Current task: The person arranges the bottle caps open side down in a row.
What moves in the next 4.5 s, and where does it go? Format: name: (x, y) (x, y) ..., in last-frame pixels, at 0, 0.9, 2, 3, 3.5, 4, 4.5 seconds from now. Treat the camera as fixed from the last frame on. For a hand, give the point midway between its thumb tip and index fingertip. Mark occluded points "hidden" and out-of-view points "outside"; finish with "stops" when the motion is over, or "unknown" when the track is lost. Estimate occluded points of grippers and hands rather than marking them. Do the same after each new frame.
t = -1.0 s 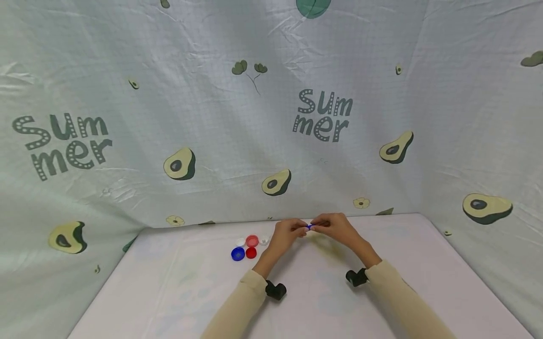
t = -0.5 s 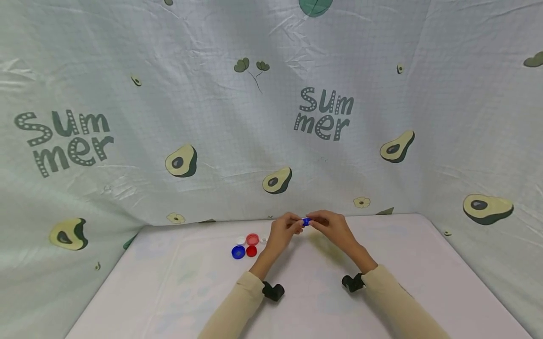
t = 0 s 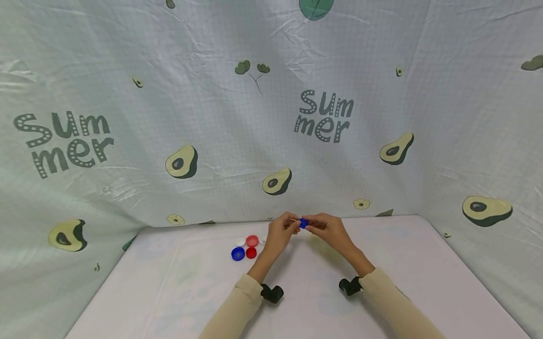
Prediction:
small blue bottle cap: (304, 223) (293, 225) (274, 237) (263, 244) (263, 248) stops
left hand: (297, 221) (289, 228) (269, 239) (258, 246) (258, 249) stops
right hand: (301, 223) (291, 227) (271, 239) (262, 247) (262, 249) stops

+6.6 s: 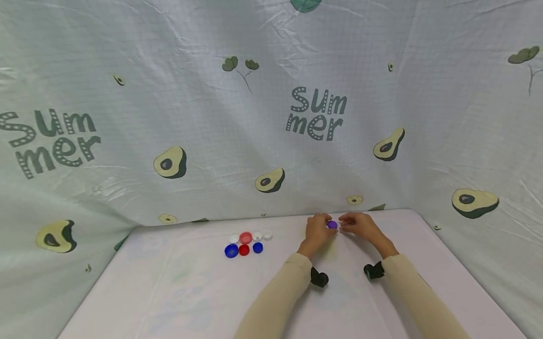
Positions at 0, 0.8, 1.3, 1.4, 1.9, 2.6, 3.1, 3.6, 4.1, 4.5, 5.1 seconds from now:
purple bottle cap: (333, 225) (331, 228) (334, 227) (333, 225) (323, 224) (312, 230) (303, 233) (293, 235) (290, 236) (284, 237) (275, 239)
left hand: (330, 225) (325, 228) (330, 227) (329, 225) (318, 224) (309, 229) (300, 232) (290, 234) (287, 236) (279, 235) (271, 237)
right hand: (337, 225) (332, 229) (335, 227) (333, 226) (322, 224) (312, 230) (303, 233) (294, 236) (291, 238) (286, 240) (276, 239)

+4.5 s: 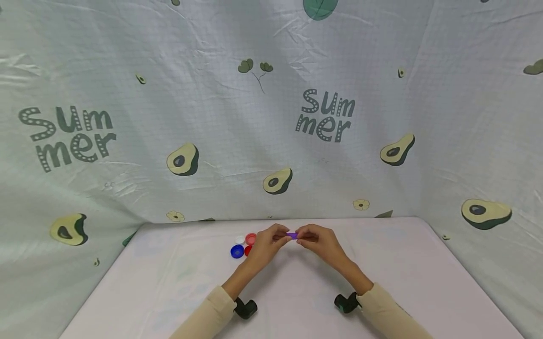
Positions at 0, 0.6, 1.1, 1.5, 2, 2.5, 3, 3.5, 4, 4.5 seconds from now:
purple bottle cap: (293, 235) (284, 237) (276, 236) (273, 236) (274, 240) (277, 241) (275, 244) stops
left hand: (287, 235) (279, 237) (272, 237) (269, 237) (269, 242) (273, 242) (271, 246) stops
right hand: (294, 240) (283, 239) (275, 238) (272, 237) (273, 241) (277, 242) (275, 245) stops

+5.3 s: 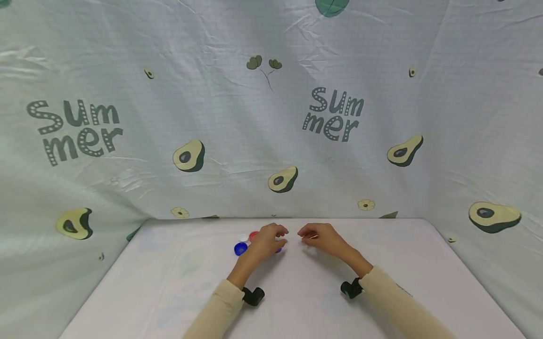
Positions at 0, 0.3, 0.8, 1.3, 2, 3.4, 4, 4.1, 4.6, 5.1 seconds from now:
white bottle cap: (331, 232) (331, 232) (331, 232) (331, 232) (332, 233) (315, 238) (308, 241) (307, 240) (301, 239) (296, 236)
left hand: (285, 238) (299, 236) (311, 231) (319, 231) (326, 234) (311, 239) (303, 242) (301, 242) (295, 241) (291, 238)
right hand: (297, 238) (314, 238) (329, 236) (335, 234) (332, 234) (316, 240) (309, 242) (308, 243) (301, 240) (297, 238)

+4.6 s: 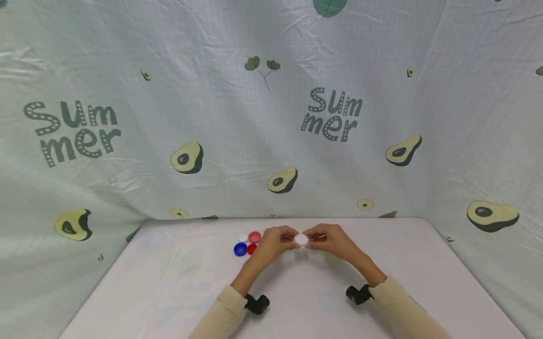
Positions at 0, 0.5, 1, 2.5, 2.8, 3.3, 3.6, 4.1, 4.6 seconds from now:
white bottle cap: (301, 239) (296, 237) (294, 231) (262, 239) (256, 246) (247, 254) (242, 258) (236, 259) (237, 261)
left hand: (295, 241) (291, 239) (288, 233) (256, 241) (250, 248) (240, 256) (235, 260) (229, 262) (231, 264)
right hand: (301, 241) (297, 239) (296, 234) (261, 240) (255, 248) (246, 256) (241, 260) (236, 262) (236, 262)

